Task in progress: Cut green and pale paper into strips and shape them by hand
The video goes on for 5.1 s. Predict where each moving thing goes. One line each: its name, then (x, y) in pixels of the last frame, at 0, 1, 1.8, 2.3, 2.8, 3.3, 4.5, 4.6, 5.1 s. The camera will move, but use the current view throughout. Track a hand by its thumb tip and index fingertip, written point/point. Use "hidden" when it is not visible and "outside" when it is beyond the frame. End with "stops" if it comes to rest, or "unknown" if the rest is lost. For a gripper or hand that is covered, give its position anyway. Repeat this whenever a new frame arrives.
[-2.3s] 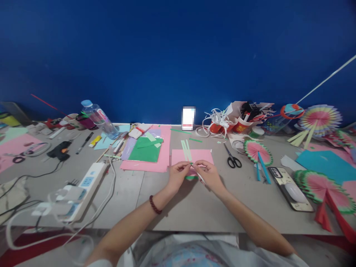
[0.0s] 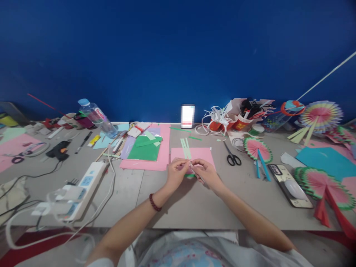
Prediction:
thin white tape roll: (196, 172) (197, 173) (197, 173) (197, 173) (197, 173) (198, 174) (198, 179) stops

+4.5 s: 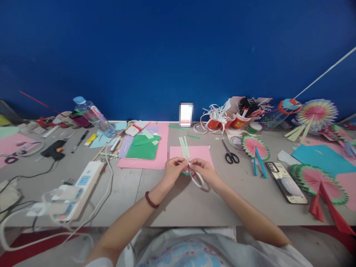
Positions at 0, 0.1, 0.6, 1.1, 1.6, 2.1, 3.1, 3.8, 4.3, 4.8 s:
thin white tape roll: (196, 177) (196, 176) (198, 177) (200, 176) (199, 174) (196, 174) (196, 176) (195, 172) (199, 164) (199, 164)
short green paper strip: (187, 162) (188, 162) (188, 162) (190, 161) (190, 161) (189, 161) (188, 162) (188, 162) (198, 172) (191, 162)
left hand: (189, 160)/(187, 164) (189, 160)/(188, 163) (189, 160)/(188, 164) (190, 163)/(192, 165) (189, 164)/(193, 164) (189, 162)/(190, 166) (189, 164)/(190, 165) (189, 167)/(192, 167) (198, 173)/(198, 175) (189, 160)/(187, 165)
right hand: (189, 165)/(191, 167) (189, 165)/(192, 167) (190, 163)/(192, 167) (192, 162)/(192, 165) (192, 162)/(193, 165) (191, 164)/(192, 166) (193, 165)/(193, 167) (191, 166)/(192, 168) (201, 153)/(200, 155) (195, 163)/(199, 150)

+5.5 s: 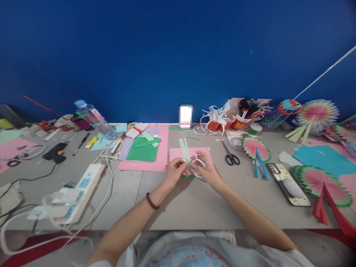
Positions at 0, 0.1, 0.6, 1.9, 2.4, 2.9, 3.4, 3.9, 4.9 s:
left hand: (189, 162)/(185, 167) (187, 160)/(185, 166) (182, 157)/(183, 163) (188, 161)/(188, 168) (188, 161)/(188, 168) (189, 161)/(189, 169) (189, 162)/(189, 169) (190, 162)/(190, 169) (187, 160)/(185, 167)
right hand: (194, 164)/(196, 154) (197, 160)/(197, 154) (196, 160)/(195, 160) (193, 166)/(193, 155) (192, 166)/(193, 155) (193, 166)/(193, 154) (193, 166)/(193, 155) (192, 166)/(193, 155) (192, 166)/(191, 161)

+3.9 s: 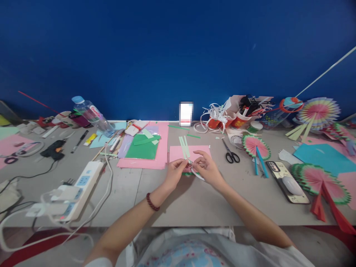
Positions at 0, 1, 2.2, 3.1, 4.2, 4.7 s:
left hand: (190, 160)/(190, 167) (187, 157)/(185, 165) (187, 158)/(186, 164) (187, 156)/(185, 163) (189, 160)/(188, 159) (186, 161)/(185, 167)
right hand: (192, 164)/(193, 153) (192, 164)/(191, 158) (191, 162)/(192, 163) (192, 165)/(193, 166) (194, 163)/(192, 153) (199, 167)/(197, 150)

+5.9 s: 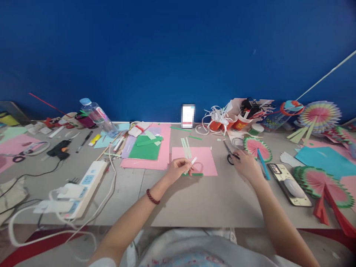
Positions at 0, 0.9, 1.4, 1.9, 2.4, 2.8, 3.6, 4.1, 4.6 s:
black-handled scissors: (230, 154) (226, 158) (205, 168) (201, 172) stops
thin white tape roll: (196, 168) (190, 162) (184, 157) (181, 157) (182, 157) (184, 161) (187, 163) stops
short green paper strip: (192, 162) (190, 158) (185, 152) (183, 152) (184, 152) (187, 155) (189, 159) stops
left hand: (193, 164)/(192, 170) (185, 156)/(185, 167) (181, 152)/(182, 161) (180, 152)/(180, 162) (180, 152)/(180, 162) (185, 156)/(183, 167) (187, 160)/(183, 170) stops
right hand: (232, 156)/(232, 154) (229, 161)/(232, 163) (213, 174)/(205, 176) (206, 173)/(201, 180) (207, 173)/(201, 178) (206, 172)/(200, 177) (207, 173)/(199, 178) (209, 174)/(201, 179) (206, 175)/(202, 177)

